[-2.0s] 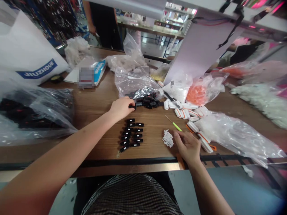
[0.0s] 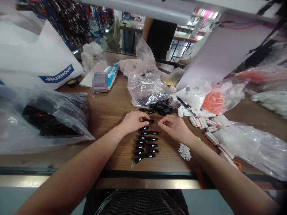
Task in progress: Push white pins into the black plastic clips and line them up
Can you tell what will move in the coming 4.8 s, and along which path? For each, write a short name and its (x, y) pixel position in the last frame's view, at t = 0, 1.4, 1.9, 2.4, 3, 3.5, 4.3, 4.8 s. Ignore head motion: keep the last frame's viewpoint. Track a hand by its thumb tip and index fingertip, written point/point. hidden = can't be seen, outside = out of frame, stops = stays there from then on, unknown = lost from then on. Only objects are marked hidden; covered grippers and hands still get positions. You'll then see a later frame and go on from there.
small white pin: (158, 123) (150, 120) (149, 120) hidden hidden hidden hidden hidden
small white pin: hidden hidden hidden hidden hidden (185, 140) (172, 130) (150, 120)
right hand: (161, 124)/(159, 126) (151, 119)/(151, 121) (154, 123)/(149, 123) (185, 136)/(185, 141) (188, 140)/(189, 144) (188, 140)/(190, 148) (174, 131)/(174, 134) (153, 119)/(152, 121)

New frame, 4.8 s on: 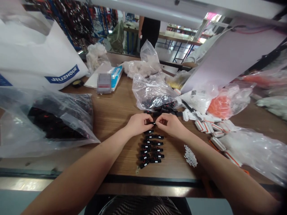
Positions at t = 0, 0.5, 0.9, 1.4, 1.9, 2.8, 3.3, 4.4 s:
green-handled pick tool: (202, 142) (202, 142) (202, 142) (202, 142) (177, 126) (175, 121) (180, 119) (174, 121)
right hand: (158, 123)/(157, 125) (157, 124)/(157, 126) (159, 127)/(157, 128) (198, 140)/(195, 139) (175, 123)/(172, 124) (169, 118)/(166, 116) (173, 115)/(169, 118) (168, 118)/(165, 121)

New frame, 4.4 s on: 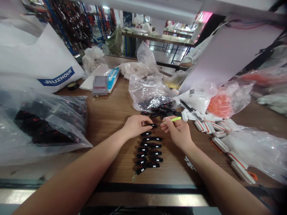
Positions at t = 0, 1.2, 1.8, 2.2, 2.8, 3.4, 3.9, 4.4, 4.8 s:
green-handled pick tool: (171, 121) (171, 121) (167, 124) (180, 122) (179, 125) (168, 129) stops
left hand: (151, 128)/(151, 125) (151, 127)/(151, 125) (151, 127)/(151, 125) (154, 122)/(152, 124) (146, 136)/(147, 131) stops
right hand: (166, 118)/(163, 121) (166, 118)/(163, 122) (162, 123)/(160, 126) (173, 120)/(169, 122) (171, 123)/(167, 125) (162, 128)/(158, 130) stops

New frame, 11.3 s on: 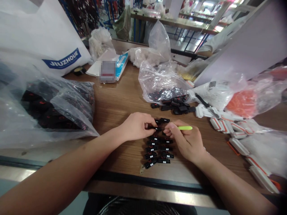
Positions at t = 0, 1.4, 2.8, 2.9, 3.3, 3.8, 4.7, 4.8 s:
green-handled pick tool: (178, 128) (193, 130) (182, 133) (181, 132) (182, 134) (180, 133) (185, 139) (182, 140)
black plastic clip: (154, 139) (154, 139) (154, 134) (154, 134) (154, 134) (153, 134) (153, 128) (155, 128)
left hand: (153, 130)/(157, 129) (153, 127)/(157, 125) (150, 136)/(154, 136) (151, 136)/(154, 136) (150, 135)/(156, 136) (150, 135)/(155, 136) (150, 132)/(153, 129) (153, 136)/(152, 134)
right hand: (171, 126)/(166, 132) (182, 127)/(175, 135) (172, 130)/(167, 136) (171, 130)/(166, 136) (172, 130)/(166, 136) (170, 130)/(165, 136) (175, 136)/(170, 145) (173, 137)/(168, 146)

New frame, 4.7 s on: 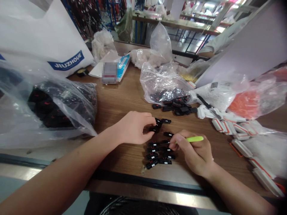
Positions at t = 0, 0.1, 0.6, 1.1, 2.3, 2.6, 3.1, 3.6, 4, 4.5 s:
green-handled pick tool: (187, 140) (183, 141) (181, 141) (185, 140) (181, 139) (181, 139) (177, 139) (197, 139) (200, 141) (191, 144)
black plastic clip: (154, 145) (154, 145) (153, 143) (154, 139) (154, 137) (154, 137) (154, 137) (153, 131) stops
black plastic clip: (153, 150) (153, 150) (153, 150) (153, 150) (153, 150) (153, 150) (153, 150) (153, 150) (154, 149) (151, 144)
left hand: (152, 133)/(154, 130) (154, 137)/(153, 135) (150, 145)/(151, 145) (150, 140)/(152, 142) (151, 138)/(150, 141) (151, 138)/(150, 141) (151, 138)/(149, 140) (149, 132)/(152, 131) (154, 150)/(154, 147) (148, 146)/(148, 145)
right hand: (176, 136)/(171, 146) (174, 138)/(169, 146) (172, 138)/(168, 146) (175, 136)/(169, 143) (172, 135)/(167, 142) (172, 136)/(166, 142) (169, 136)/(165, 143) (183, 133)/(175, 137) (188, 134)/(179, 138) (178, 138)/(171, 144)

